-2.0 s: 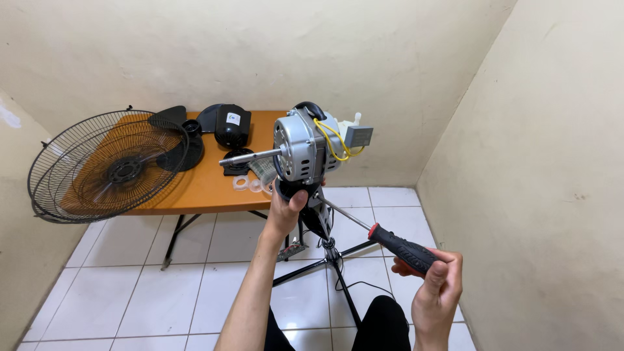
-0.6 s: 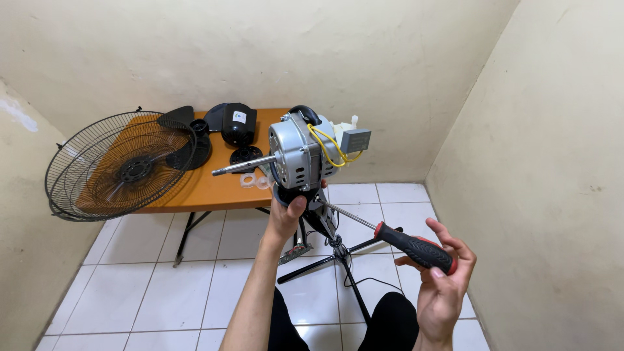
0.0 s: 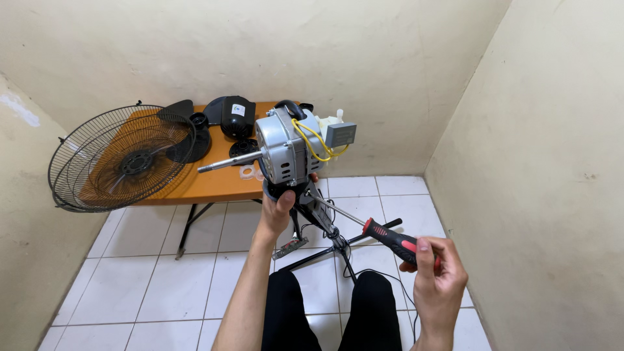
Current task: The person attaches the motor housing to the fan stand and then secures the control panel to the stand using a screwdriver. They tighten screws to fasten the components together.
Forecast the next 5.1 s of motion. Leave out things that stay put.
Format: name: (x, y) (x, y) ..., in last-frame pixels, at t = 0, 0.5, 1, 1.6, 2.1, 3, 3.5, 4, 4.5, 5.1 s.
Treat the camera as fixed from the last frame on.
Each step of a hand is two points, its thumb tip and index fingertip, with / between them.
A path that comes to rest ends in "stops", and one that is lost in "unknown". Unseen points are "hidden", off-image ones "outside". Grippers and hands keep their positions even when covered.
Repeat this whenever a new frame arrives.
red and black screwdriver: (381, 234) (380, 240) (385, 217) (389, 219) (390, 227) (386, 224) (387, 220) (387, 224) (384, 232) (382, 236)
left hand: (292, 194)/(310, 174) (292, 195)/(309, 173) (293, 187)/(310, 168) (296, 195)/(314, 172) (306, 197)/(310, 184) (296, 196)/(301, 181) (300, 193)/(305, 181) (295, 195)/(303, 184) (295, 193)/(311, 174) (294, 199)/(310, 179)
right hand: (423, 242)/(417, 248) (400, 269)/(413, 249) (405, 244)/(423, 215) (410, 243)/(424, 211) (403, 255)/(414, 223) (398, 244)/(400, 219) (406, 242)/(410, 217) (403, 247)/(412, 214) (397, 245)/(393, 239) (389, 245)/(384, 245)

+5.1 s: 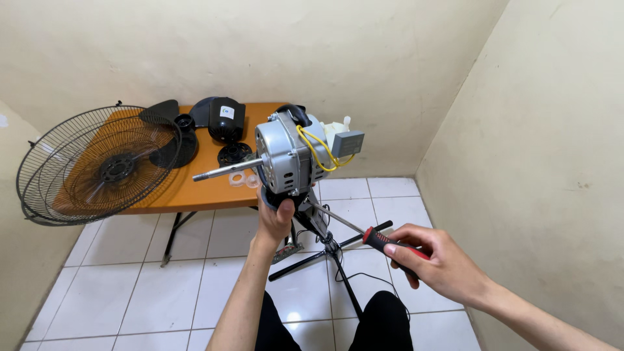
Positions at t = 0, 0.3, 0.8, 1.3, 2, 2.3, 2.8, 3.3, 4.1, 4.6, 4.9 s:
red and black screwdriver: (379, 241) (385, 229) (378, 239) (379, 233) (381, 222) (380, 226) (379, 220) (378, 229) stops
fan stand with silver motor: (290, 169) (294, 171) (289, 169) (288, 167) (296, 155) (295, 154) (294, 156) (295, 156) (292, 162) (296, 160) (297, 160)
left hand: (289, 205)/(305, 182) (292, 206)/(299, 190) (288, 204)/(303, 183) (287, 203)/(302, 182) (296, 185)/(290, 166) (295, 183)/(290, 168) (294, 184)/(291, 170) (293, 189)/(292, 163) (292, 195)/(299, 182) (294, 194)/(301, 187) (298, 192)/(299, 192)
right hand: (387, 251)/(381, 249) (397, 243)/(403, 219) (382, 249)/(383, 236) (392, 251)/(401, 233) (397, 243)/(397, 217) (384, 258)/(395, 225) (393, 232)/(394, 229) (395, 231)/(385, 232) (393, 266)/(405, 227) (408, 235)/(404, 224) (398, 260)/(411, 228)

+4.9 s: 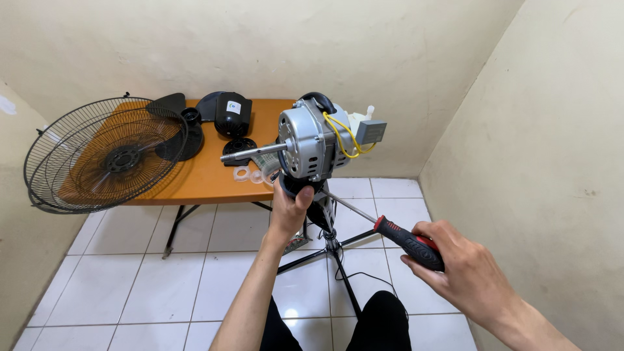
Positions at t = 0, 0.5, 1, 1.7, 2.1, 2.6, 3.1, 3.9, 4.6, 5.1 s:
left hand: (311, 188)/(310, 189) (309, 192)/(311, 188) (308, 185)/(307, 187) (307, 186)/(309, 184) (308, 182)/(308, 185) (308, 184)/(311, 176) (310, 184)/(311, 179) (310, 182)/(312, 178) (309, 186)/(310, 184) (309, 188)/(314, 183)
right hand: (407, 260)/(421, 229) (413, 233)/(417, 223) (423, 250)/(421, 223) (422, 232)/(421, 239) (420, 251)/(434, 219) (412, 254)/(425, 228) (415, 238)/(424, 223) (418, 232)/(416, 219) (410, 229)/(409, 232) (404, 245)/(416, 220)

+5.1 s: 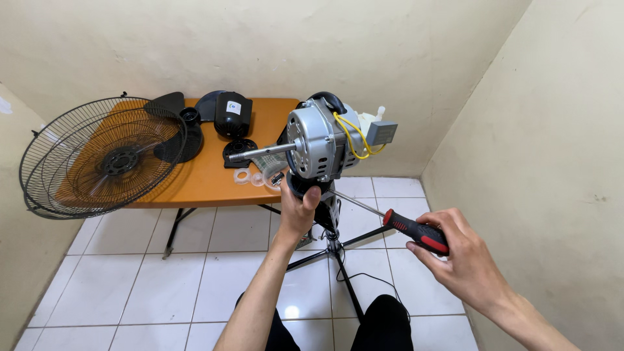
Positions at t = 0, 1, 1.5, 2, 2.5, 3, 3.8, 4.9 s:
left hand: (315, 190)/(319, 184) (314, 191)/(313, 192) (314, 191)/(314, 186) (315, 190)/(314, 188) (315, 189)/(314, 170) (316, 190)/(317, 173) (314, 188)/(314, 186) (315, 184)/(315, 176)
right hand: (410, 247)/(421, 221) (407, 248)/(418, 229) (399, 257)/(413, 228) (410, 242)/(408, 240) (405, 258)/(414, 234) (411, 255)/(422, 224) (405, 253)/(414, 225) (403, 249)/(415, 213)

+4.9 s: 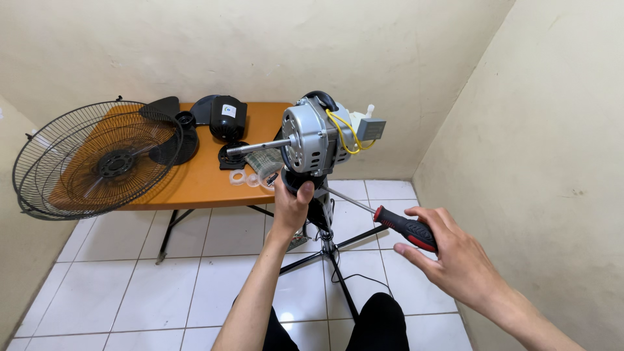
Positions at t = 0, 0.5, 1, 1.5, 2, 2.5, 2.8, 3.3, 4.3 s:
red and black screwdriver: (390, 219) (382, 231) (387, 226) (388, 227) (388, 229) (387, 224) (382, 233) (386, 224) (387, 224)
left hand: (309, 182)/(309, 176) (307, 185)/(310, 175) (309, 183)/(310, 178) (307, 188)/(310, 182) (306, 192)/(306, 191) (307, 188)/(307, 188) (305, 187)/(308, 184) (305, 189)/(306, 189) (306, 189)/(309, 185)
right hand: (396, 245)/(406, 210) (396, 242)/(393, 245) (400, 255)/(408, 228) (405, 242)/(402, 227) (406, 244)/(404, 235) (397, 246)/(405, 224) (392, 248)/(392, 244) (395, 251)/(400, 217) (398, 249)/(407, 221)

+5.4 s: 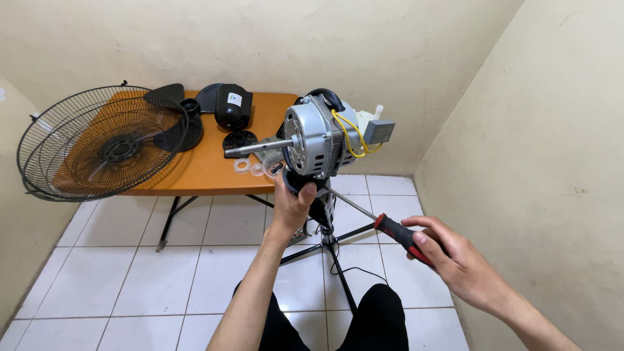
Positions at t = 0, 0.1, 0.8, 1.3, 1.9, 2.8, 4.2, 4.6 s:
red and black screwdriver: (391, 227) (392, 225) (392, 225) (388, 236) (399, 237) (393, 216) (303, 162) (324, 170)
fan stand with silver motor: (316, 152) (316, 153) (311, 151) (315, 141) (339, 104) (360, 91) (387, 91) (387, 91)
left hand: (312, 186)/(313, 180) (312, 185)/(313, 180) (314, 184)/(314, 177) (316, 177)/(316, 168) (345, 130)/(337, 130) (357, 116)/(351, 109) (269, 180)/(268, 180) (277, 155)/(275, 155)
right hand: (415, 236)/(403, 226) (409, 250)/(411, 224) (410, 251)/(415, 228) (415, 246)/(390, 242) (399, 256)/(388, 249) (391, 229)/(385, 218) (303, 170)/(298, 165) (317, 179)/(318, 171)

